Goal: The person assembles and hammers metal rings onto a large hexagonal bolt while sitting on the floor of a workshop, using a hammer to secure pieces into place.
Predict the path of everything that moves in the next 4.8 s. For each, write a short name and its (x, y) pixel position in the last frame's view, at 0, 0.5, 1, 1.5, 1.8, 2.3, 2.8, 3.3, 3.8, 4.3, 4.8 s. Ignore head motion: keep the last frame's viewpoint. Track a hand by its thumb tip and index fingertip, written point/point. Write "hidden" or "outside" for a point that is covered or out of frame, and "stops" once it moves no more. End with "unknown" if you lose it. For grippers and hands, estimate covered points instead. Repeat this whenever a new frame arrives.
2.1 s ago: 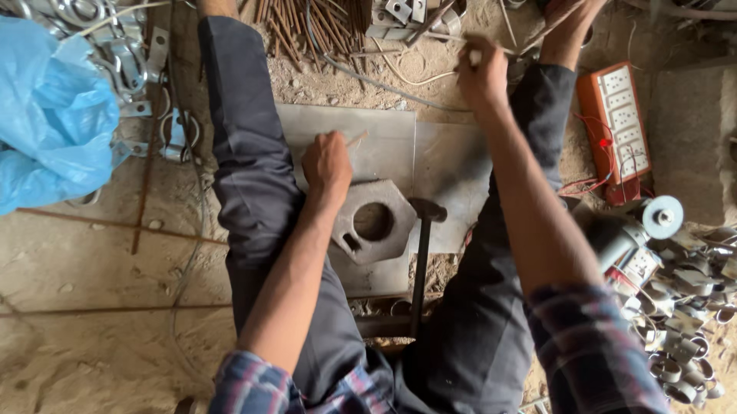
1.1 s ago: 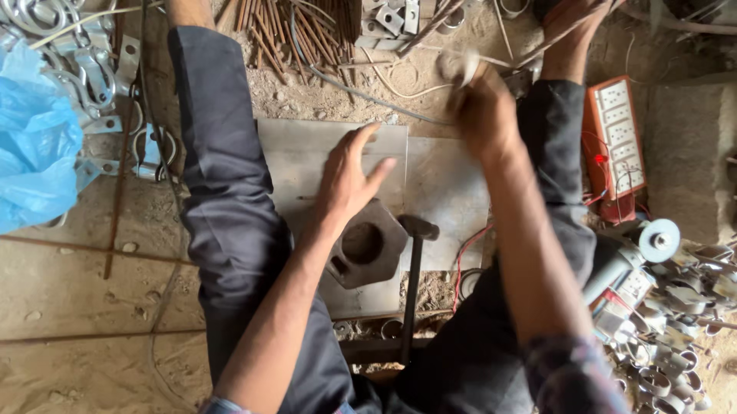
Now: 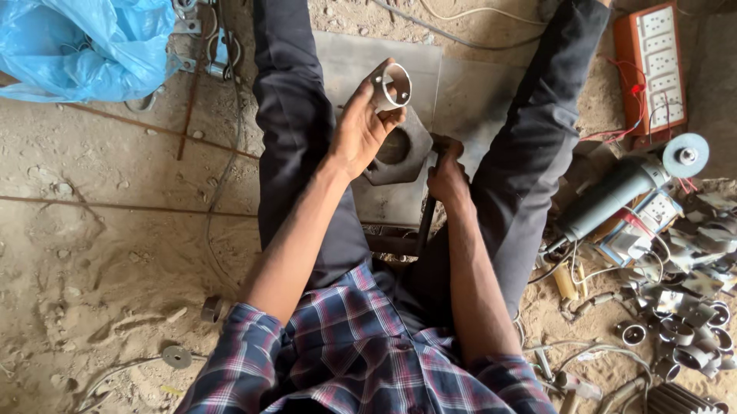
short steel ring: (391, 86) (403, 106) (405, 107) (405, 101) (414, 105) (424, 107) (423, 107) (401, 98) (400, 83) (412, 104) (541, 144)
black-handled hammer: (432, 190) (432, 190) (432, 190) (432, 190) (432, 190) (432, 190) (432, 190) (432, 190) (443, 180) (457, 155) (618, 222)
small metal rivets: hidden (452, 131) (447, 136) (474, 131) (472, 111) (437, 119) (435, 115) hidden hidden hidden hidden
left hand: (373, 87)/(391, 67) (410, 126)/(402, 82) (409, 128)/(405, 82) (409, 122)/(406, 75) (421, 123)/(413, 81) (429, 116)/(422, 86) (428, 120)/(420, 88) (380, 97)/(408, 73) (388, 90)/(396, 62) (418, 121)/(403, 81) (540, 167)/(554, 125)
right hand: (432, 168)/(448, 140) (437, 115)/(443, 100) (428, 120)/(433, 119) (463, 108)/(462, 119) (457, 112)/(473, 93) (442, 115)/(431, 122) (442, 115)/(433, 120) (456, 152)/(468, 131) (439, 157)/(458, 157) (464, 135)/(463, 129) (637, 231)/(627, 196)

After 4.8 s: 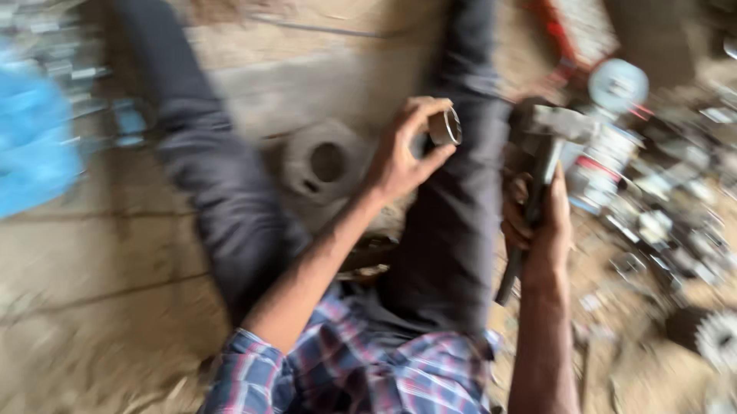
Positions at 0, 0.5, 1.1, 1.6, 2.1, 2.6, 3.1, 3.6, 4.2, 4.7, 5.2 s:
short steel ring: (444, 127) (554, 167) (549, 167) (552, 167) (563, 158) (577, 146) (551, 158) (546, 159) (541, 161) (545, 164) (557, 154)
black-handled hammer: (544, 178) (678, 236) (688, 208) (728, 202) (616, 221) (636, 214) (641, 200) (630, 176) (712, 174) (676, 185) (658, 209)
left hand: (453, 149)/(449, 105) (550, 160)/(573, 146) (534, 176)/(568, 133) (537, 176)/(568, 130) (551, 160)/(573, 119) (570, 164)/(601, 117) (537, 168)/(554, 142) (522, 166)/(557, 110) (526, 156)/(561, 110) (530, 159)/(554, 118) (520, 172)/(548, 147)
right hand: (560, 184)/(546, 150) (593, 240)/(637, 223) (565, 216)/(588, 190) (582, 212)/(618, 186) (558, 219)/(587, 208) (571, 228)/(607, 219) (564, 218)/(595, 203) (548, 198)/(574, 176) (582, 196)/(616, 176) (571, 201)/(603, 179) (573, 218)/(608, 206)

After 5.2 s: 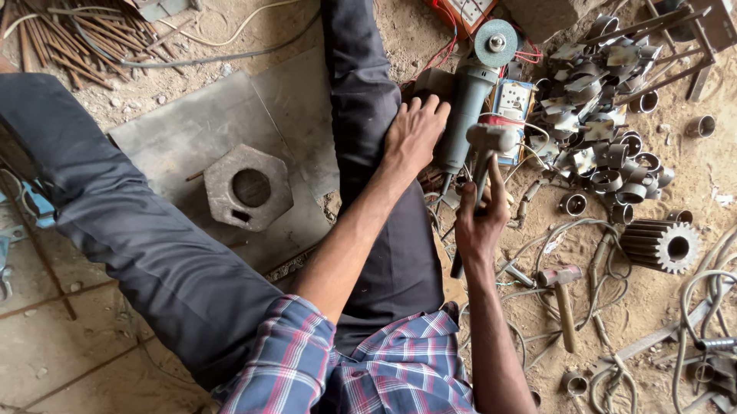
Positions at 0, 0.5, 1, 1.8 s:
black-handled hammer: (480, 178) (488, 185) (486, 185) (475, 156)
left hand: (424, 143)/(438, 111) (449, 126)/(441, 83) (447, 128)/(442, 83) (434, 138)/(435, 110)
right hand: (470, 180)/(497, 158) (477, 189)/(508, 167) (474, 191)/(503, 168) (465, 163)/(483, 142)

